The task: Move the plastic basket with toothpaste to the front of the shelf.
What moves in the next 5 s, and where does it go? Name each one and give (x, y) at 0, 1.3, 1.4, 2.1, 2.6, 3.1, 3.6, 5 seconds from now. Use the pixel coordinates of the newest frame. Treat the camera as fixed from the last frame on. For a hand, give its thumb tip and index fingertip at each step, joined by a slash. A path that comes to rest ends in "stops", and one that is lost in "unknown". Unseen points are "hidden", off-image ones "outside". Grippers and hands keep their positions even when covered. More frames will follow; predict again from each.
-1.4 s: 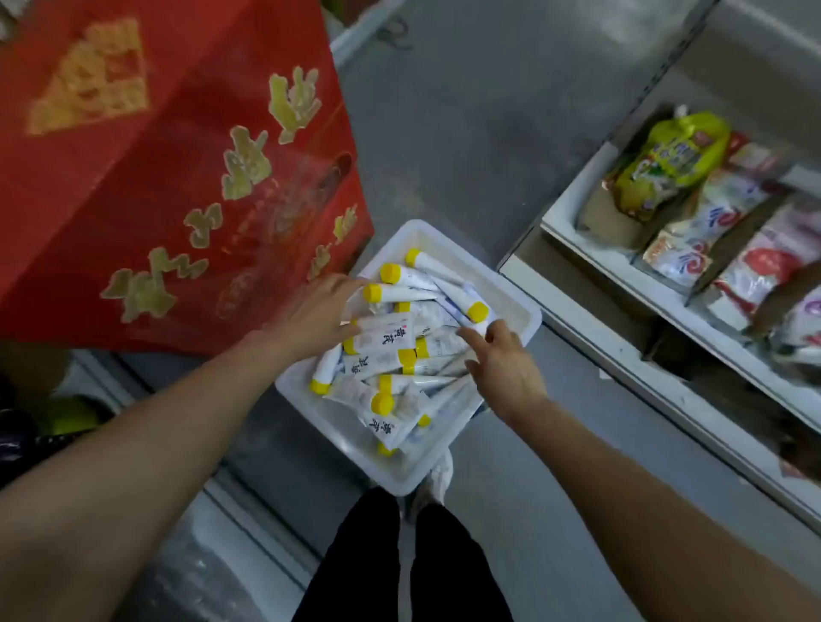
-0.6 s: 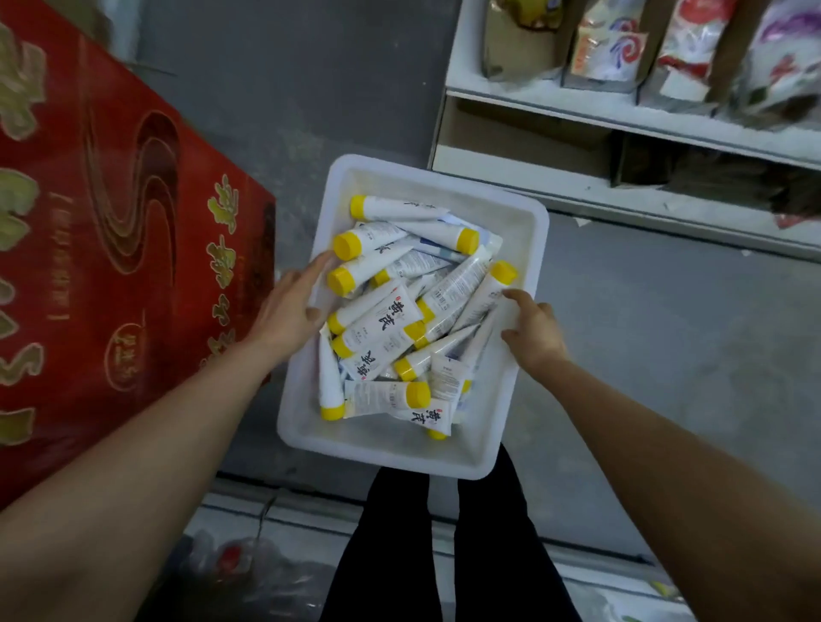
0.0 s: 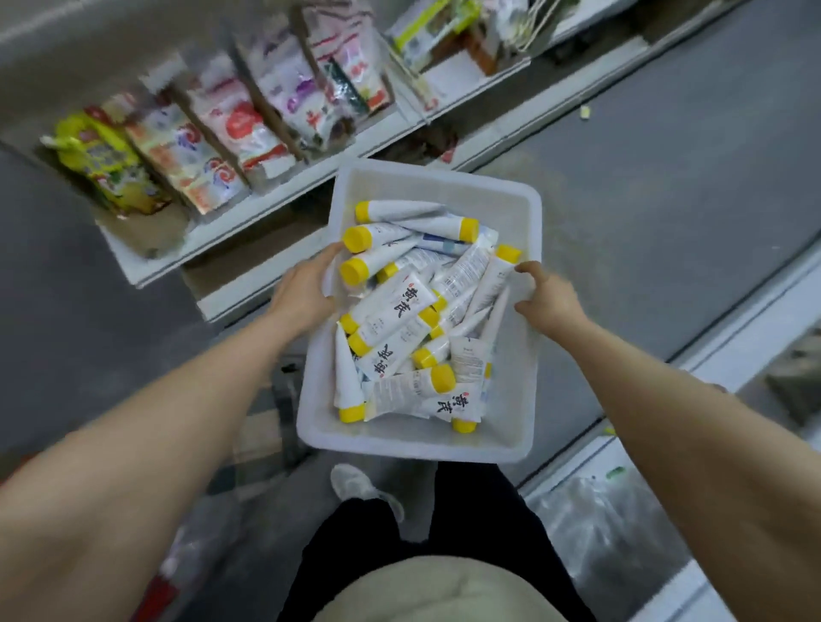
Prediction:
white plastic basket: (423, 312) outside outside outside outside outside outside outside
white tube with yellow cap: (380, 259) outside outside outside outside outside outside outside
white tube with yellow cap: (439, 227) outside outside outside outside outside outside outside
white tube with yellow cap: (409, 389) outside outside outside outside outside outside outside
white tube with yellow cap: (446, 404) outside outside outside outside outside outside outside
left hand: (339, 298)/(339, 239) outside outside outside outside outside outside outside
right hand: (522, 306)/(522, 270) outside outside outside outside outside outside outside

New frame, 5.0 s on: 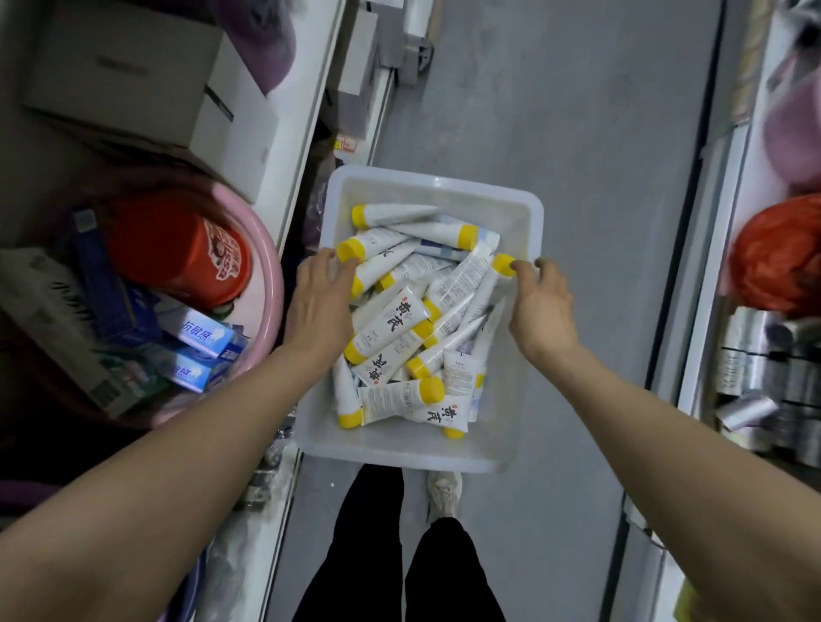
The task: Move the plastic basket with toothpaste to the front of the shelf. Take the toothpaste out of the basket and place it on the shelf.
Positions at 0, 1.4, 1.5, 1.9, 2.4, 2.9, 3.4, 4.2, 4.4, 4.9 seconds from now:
white plastic basket: (421, 318) (412, 342) stops
white tube with yellow cap: (382, 264) (329, 517) outside hidden hidden hidden hidden hidden hidden hidden
white tube with yellow cap: (437, 233) (530, 419) (540, 505) hidden hidden hidden hidden hidden hidden hidden
left hand: (332, 304)/(348, 260) (324, 527)/(324, 508) outside/(277, 592) unknown
right hand: (533, 310)/(522, 267) (533, 398)/(527, 356) (551, 462)/(530, 367) unknown

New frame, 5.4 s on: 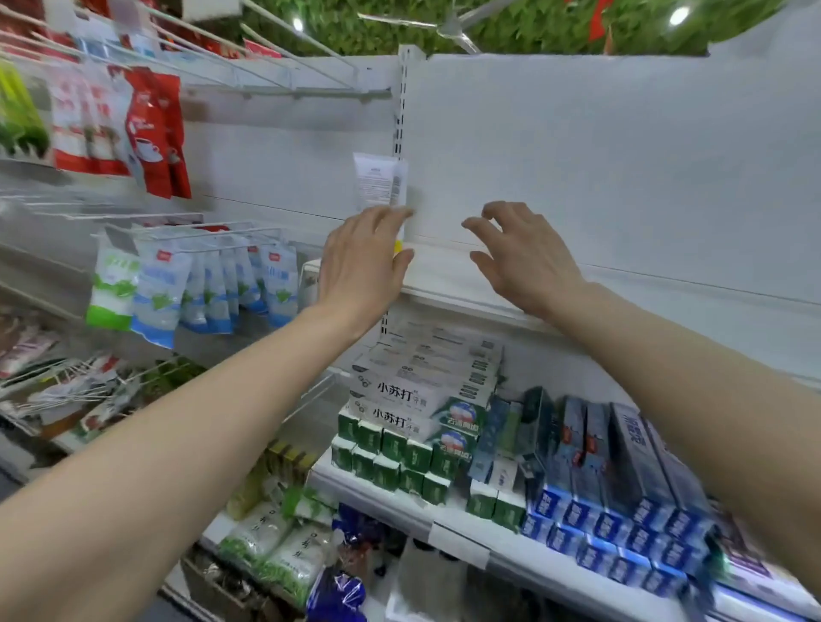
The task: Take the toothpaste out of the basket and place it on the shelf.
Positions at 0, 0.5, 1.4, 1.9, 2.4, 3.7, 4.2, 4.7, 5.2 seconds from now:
left hand: (405, 248)/(405, 207) (658, 391)/(660, 332) outside unknown
right hand: (479, 252)/(474, 223) (798, 428)/(800, 374) unknown

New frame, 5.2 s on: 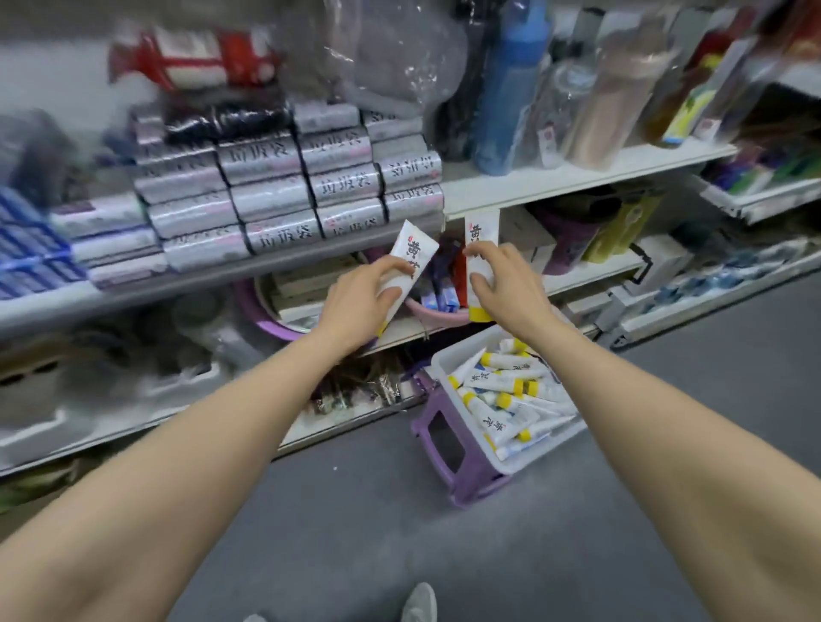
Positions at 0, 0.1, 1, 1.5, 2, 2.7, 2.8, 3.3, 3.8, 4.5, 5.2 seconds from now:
white tube with yellow cap: (403, 269) (350, 260) hidden hidden hidden outside outside outside stops
white tube with yellow cap: (481, 263) (431, 248) outside hidden outside outside outside outside stops
left hand: (397, 292)/(411, 272) (347, 281)/(359, 256) unknown
right hand: (476, 277)/(466, 254) (427, 261)/(418, 235) outside unknown

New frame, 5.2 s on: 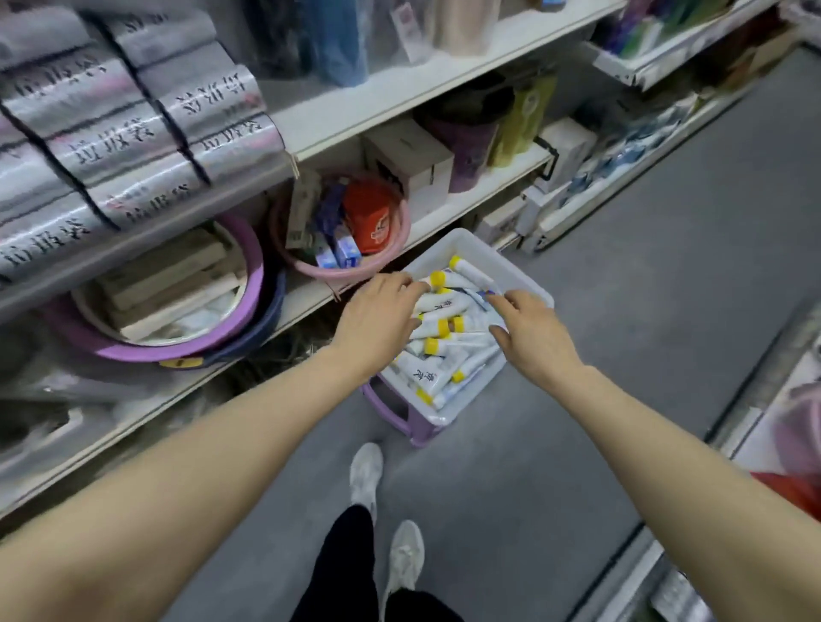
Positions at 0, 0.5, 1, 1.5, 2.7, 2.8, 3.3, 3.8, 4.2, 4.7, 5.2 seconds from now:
white tube with yellow cap: (421, 373) (421, 373) (424, 382) (424, 327) outside hidden hidden hidden hidden hidden hidden
white tube with yellow cap: hidden (482, 310) (471, 322) (483, 297) outside outside hidden hidden hidden hidden hidden
left hand: (416, 325)/(422, 288) (404, 356)/(418, 339) (402, 366)/(415, 359) (413, 340)/(405, 325) outside unknown
right hand: (493, 329)/(490, 299) (487, 330)/(484, 311) (472, 329)/(470, 312) (487, 311)/(474, 297) outside outside unknown

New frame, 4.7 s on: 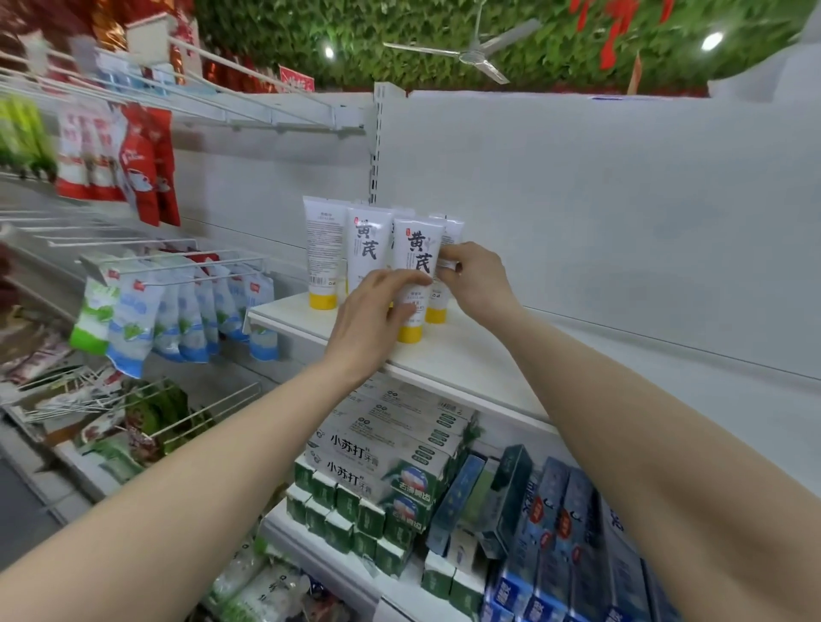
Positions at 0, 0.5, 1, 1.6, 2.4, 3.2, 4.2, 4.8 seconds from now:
left hand: (410, 305)/(427, 277) (405, 305)/(426, 278) (402, 335)/(417, 294) outside unknown
right hand: (440, 268)/(424, 258) (442, 268)/(424, 252) (499, 322)/(485, 286) outside unknown

